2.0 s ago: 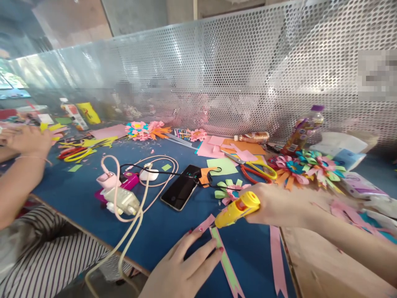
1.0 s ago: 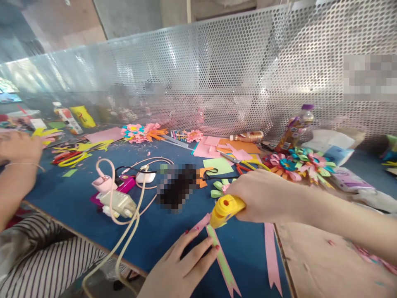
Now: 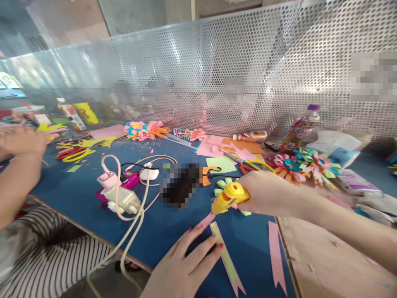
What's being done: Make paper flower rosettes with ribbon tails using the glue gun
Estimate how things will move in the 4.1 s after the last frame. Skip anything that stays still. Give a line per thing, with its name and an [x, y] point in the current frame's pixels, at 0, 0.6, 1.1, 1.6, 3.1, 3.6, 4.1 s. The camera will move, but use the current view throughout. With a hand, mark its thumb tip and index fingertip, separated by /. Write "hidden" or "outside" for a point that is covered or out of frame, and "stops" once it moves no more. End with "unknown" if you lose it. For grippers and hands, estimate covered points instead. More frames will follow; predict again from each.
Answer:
yellow glue gun: [229, 198] [230, 199] [219, 201] [219, 191] [149, 145] [147, 151] [147, 151]
left hand: [201, 268]/[227, 248] [205, 275]/[225, 247] [211, 289]/[224, 246] [214, 292]/[224, 247] unknown
right hand: [240, 203]/[243, 200] [243, 204]/[245, 201] [240, 201]/[240, 201] [238, 198]/[242, 195] [138, 136]/[140, 139] unknown

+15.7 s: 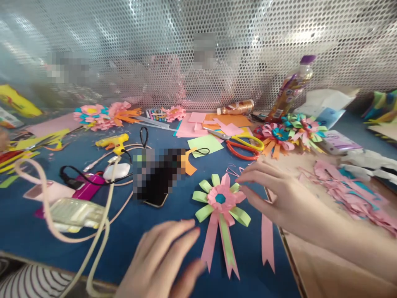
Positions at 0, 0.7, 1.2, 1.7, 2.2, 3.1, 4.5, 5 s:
pink and green paper flower: [220, 199] [220, 199] [249, 149] [286, 184] [279, 197] [275, 203] [294, 185] [265, 164]
green-on-pink paper ribbon tail: [228, 246] [228, 246] [265, 199] [312, 139] [298, 159] [286, 166] [309, 246] [273, 202]
pink paper ribbon tail: [210, 243] [210, 243] [246, 196] [292, 135] [284, 158] [270, 163] [278, 237] [257, 196]
right hand: [245, 192]/[237, 190] [224, 180]/[220, 175] [341, 222]/[302, 216] [373, 194]/[376, 149] [321, 183]/[301, 181] [304, 196]/[292, 186] [352, 211]/[347, 213] [311, 195]/[318, 155]

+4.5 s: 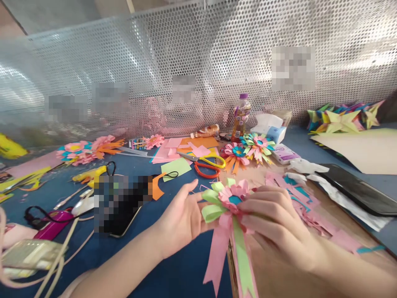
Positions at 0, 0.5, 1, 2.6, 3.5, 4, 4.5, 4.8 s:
pink and green paper flower: [232, 201] [205, 189] [189, 177] [188, 187] stops
green-on-pink paper ribbon tail: [243, 258] [209, 226] [189, 211] [187, 228] [189, 228] [188, 228] [188, 230] [187, 232]
pink paper ribbon tail: [218, 254] [196, 221] [176, 209] [173, 224] [175, 223] [176, 222] [176, 222] [173, 228]
left hand: [199, 181]/[217, 191] [197, 184]/[198, 184] [184, 175]/[186, 169] unknown
right hand: [254, 219]/[238, 221] [237, 209]/[230, 176] [195, 178]/[196, 181] [193, 185]/[197, 197] [196, 188]/[197, 194] [196, 198]/[197, 200] stops

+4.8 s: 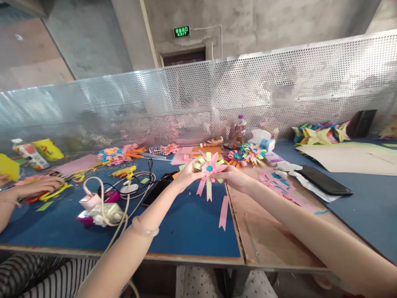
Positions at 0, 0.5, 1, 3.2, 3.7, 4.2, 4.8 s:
yellow glue gun: [126, 172] [126, 172] [126, 172] [126, 172] hidden hidden [206, 131]
pink and green paper flower: [209, 168] [211, 166] [212, 168] [204, 178] [195, 192] [202, 191] [202, 191]
green-on-pink paper ribbon tail: [209, 190] [211, 187] [212, 189] [208, 162] [205, 171] [201, 180] [201, 180]
pink paper ribbon tail: [201, 187] [203, 184] [204, 185] [202, 163] [196, 177] [195, 180] [195, 180]
right hand: [212, 176]/[211, 177] [212, 168]/[220, 150] [215, 162]/[216, 162] [216, 177]/[212, 179] [205, 191]/[197, 190] [221, 171]/[215, 159] [197, 138]/[195, 138]

